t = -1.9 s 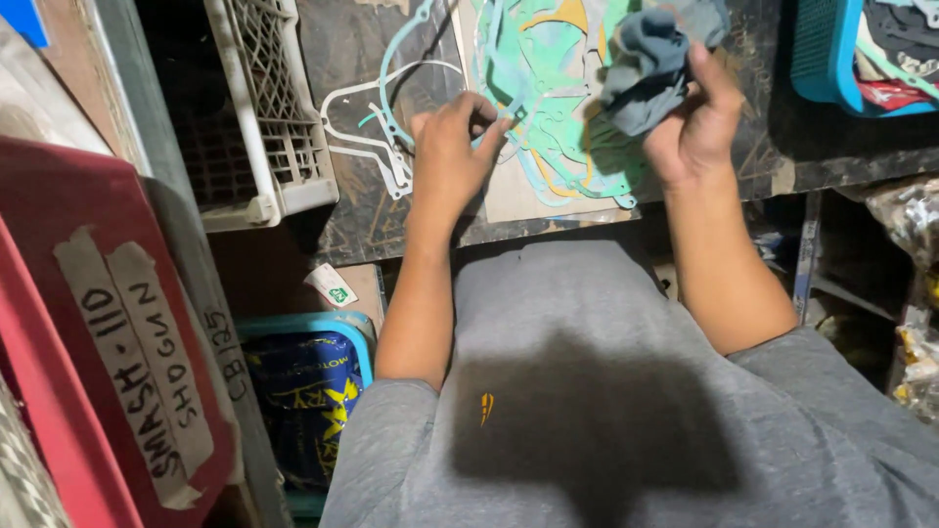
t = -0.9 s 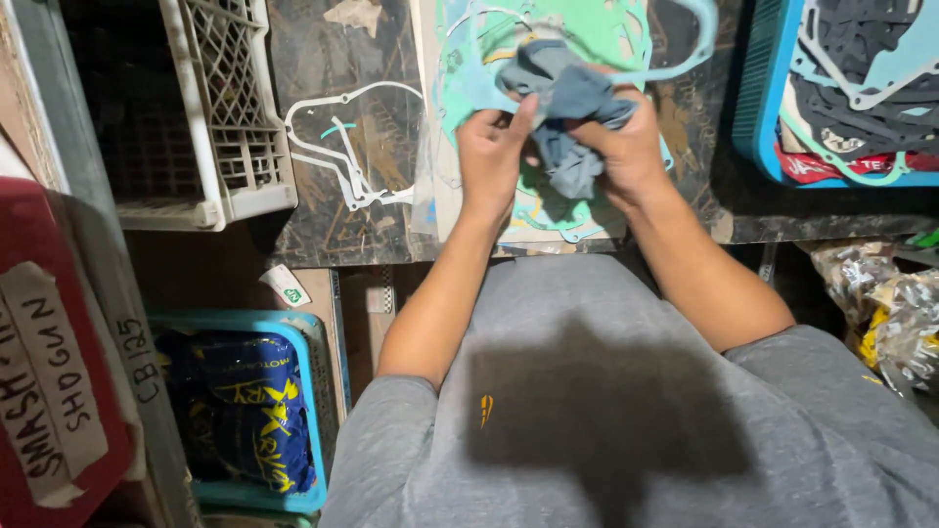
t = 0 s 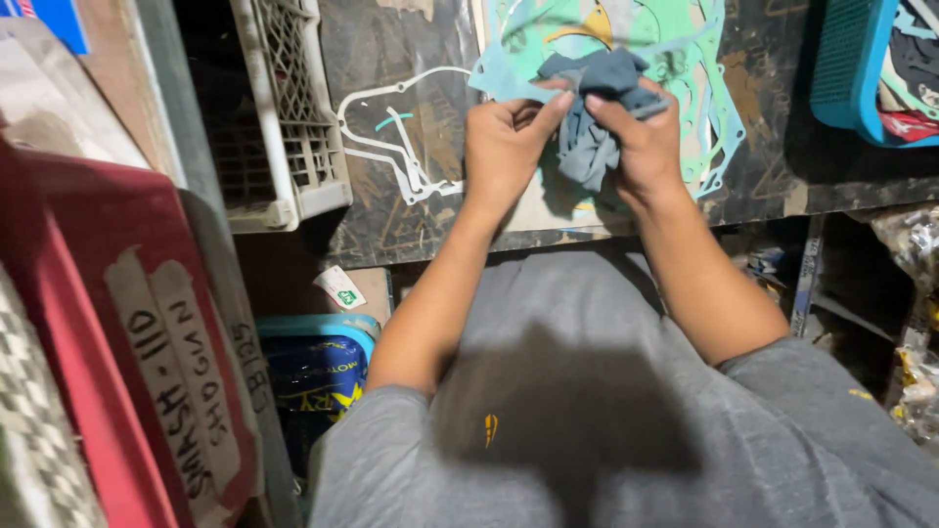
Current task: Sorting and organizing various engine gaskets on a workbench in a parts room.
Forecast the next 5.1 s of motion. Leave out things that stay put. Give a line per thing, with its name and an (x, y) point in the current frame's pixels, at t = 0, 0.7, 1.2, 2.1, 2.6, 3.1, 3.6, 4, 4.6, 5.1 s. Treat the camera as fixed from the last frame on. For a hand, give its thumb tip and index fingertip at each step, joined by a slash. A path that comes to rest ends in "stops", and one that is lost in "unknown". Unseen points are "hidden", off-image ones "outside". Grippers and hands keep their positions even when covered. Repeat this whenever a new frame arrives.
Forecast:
blue-gray cloth rag: (594, 111) (623, 105) (634, 85) (648, 90) (598, 116) (593, 147) (631, 97) (642, 67) (593, 120) (628, 86)
light blue engine gasket: (587, 37) (609, 31) (593, 51) (576, 34) (543, 44) (549, 47) (530, 55) (519, 47) (550, 55) (579, 77)
left hand: (566, 101)/(564, 93) (600, 113)/(586, 134) (600, 133)/(598, 135) (555, 110)/(545, 114) (542, 90)/(558, 98) (556, 98)/(553, 115) (553, 102)/(543, 119) (533, 91)/(522, 101) (572, 149)/(563, 165) (547, 146)/(533, 155)
right hand: (597, 106)/(595, 88) (644, 88)/(642, 63) (671, 78)/(658, 58) (677, 85)/(678, 39) (612, 108)/(614, 72) (592, 145)/(591, 85) (647, 89)/(646, 51) (675, 62)/(658, 31) (605, 106)/(610, 58) (656, 73)/(654, 54)

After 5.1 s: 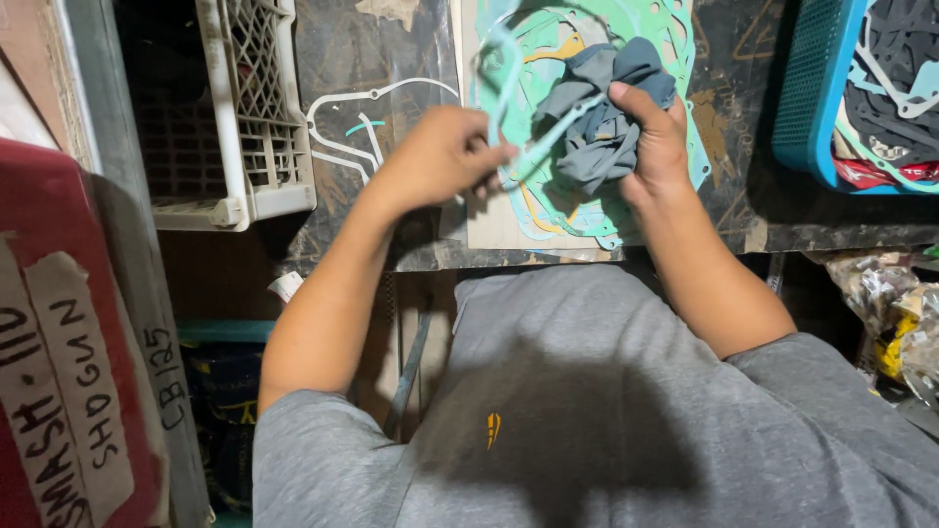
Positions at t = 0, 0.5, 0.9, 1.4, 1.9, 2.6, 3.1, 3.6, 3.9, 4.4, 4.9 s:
blue-gray cloth rag: (605, 110) (601, 113) (578, 126) (581, 129) (574, 124) (581, 97) (593, 84) stops
light blue engine gasket: (546, 91) (536, 78) (545, 76) (530, 63) (556, 55) (532, 56) (512, 45) (717, 84) (749, 127) (856, 127) (911, 66)
left hand: (509, 158)/(495, 167) (485, 131)/(456, 137) (521, 147)/(513, 114) (506, 134)/(501, 116) (498, 130)/(499, 113) (466, 77)/(469, 72) (480, 74)/(477, 74) (731, 150)/(753, 124) (813, 42)/outside outside outside
right hand: (624, 94)/(624, 76) (620, 94)/(621, 76) (596, 108)/(594, 86) (604, 112)/(597, 97) (594, 108)/(591, 99) (595, 111)/(601, 86) (610, 102)/(624, 68) (849, 120)/(806, 101) (916, 177)/(864, 185) outside outside

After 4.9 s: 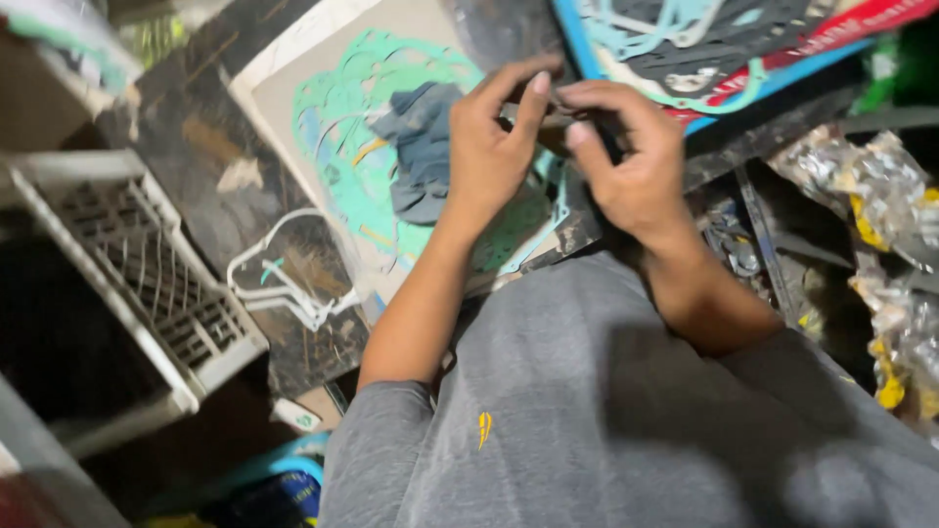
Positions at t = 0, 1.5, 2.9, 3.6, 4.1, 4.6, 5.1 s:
blue-gray cloth rag: (423, 150) (450, 106) (424, 171) (420, 193) (445, 161) (417, 201) (421, 201)
gray engine gasket: hidden hidden (265, 262) (254, 278) (301, 272) (292, 282) (258, 291)
left hand: (543, 89)/(548, 62) (315, 246)/(298, 240) (335, 274)/(312, 268) (310, 292)/(303, 290) (313, 278)/(309, 278) (280, 270)/(283, 263) (240, 277)/(254, 264)
right hand: (576, 139)/(572, 103) (391, 145)/(379, 123) (353, 232)/(348, 213) (349, 256)/(344, 238) (393, 202)/(380, 191) (335, 274)/(323, 257) (339, 260)/(331, 233)

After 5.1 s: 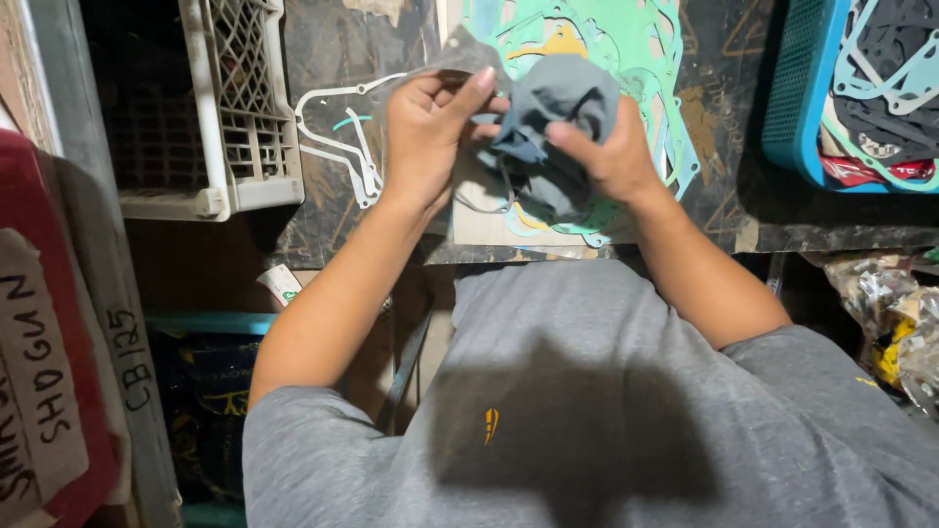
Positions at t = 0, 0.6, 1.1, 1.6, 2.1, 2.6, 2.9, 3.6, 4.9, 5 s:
blue-gray cloth rag: (555, 132) (554, 128) (537, 135) (522, 173) (522, 163) (526, 167) (547, 157) (542, 156) (541, 162) (537, 163)
gray engine gasket: (448, 114) (435, 107) (440, 116) (433, 114) (440, 115) (423, 107) (472, 124) (477, 103) (469, 158) (476, 151)
left hand: (483, 80)/(486, 78) (487, 83)/(484, 89) (488, 80)/(485, 90) (483, 81)/(470, 81) (474, 70)/(481, 70) (424, 46)/(439, 49) (518, 102)/(519, 95) (492, 74)/(495, 61) (495, 93)/(501, 115) (478, 71)/(489, 90)
right hand: (561, 128)/(555, 96) (576, 123)/(585, 56) (531, 135)/(533, 86) (513, 159)/(514, 152) (527, 135)/(523, 101) (526, 142)/(529, 138) (543, 113)/(549, 108) (560, 100)/(547, 85) (531, 120)/(534, 123) (529, 122)/(527, 117)

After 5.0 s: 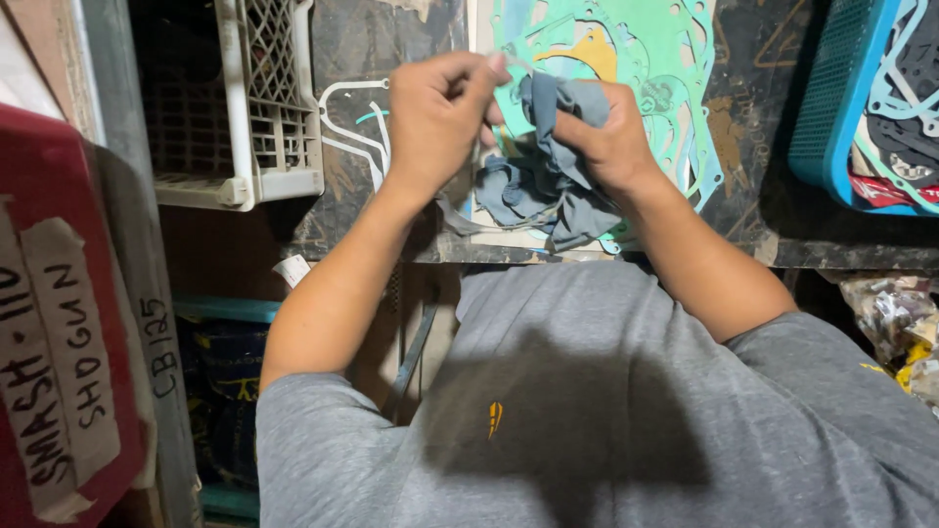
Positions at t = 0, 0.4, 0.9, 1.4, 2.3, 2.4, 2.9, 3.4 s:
blue-gray cloth rag: (552, 161) (559, 165) (566, 171) (569, 160) (608, 127) (596, 133) (704, 103) (704, 103)
gray engine gasket: (491, 147) (476, 125) (513, 166) (507, 161) (537, 77) (558, 68) (808, 36) (889, 96)
left hand: (498, 67)/(507, 87) (403, 13)/(431, 24) (533, 124)/(519, 125) (496, 75)/(491, 90) (486, 40)/(483, 46) (503, 32)/(498, 42) (790, 52)/(786, 44) (936, 97)/outside
right hand: (545, 120)/(544, 115) (561, 126)/(563, 125) (568, 141)/(579, 142) (591, 105)/(578, 93) (642, 75)/(681, 22) (638, 82)/(659, 30) (768, 158)/(769, 68) (790, 149)/(814, 130)

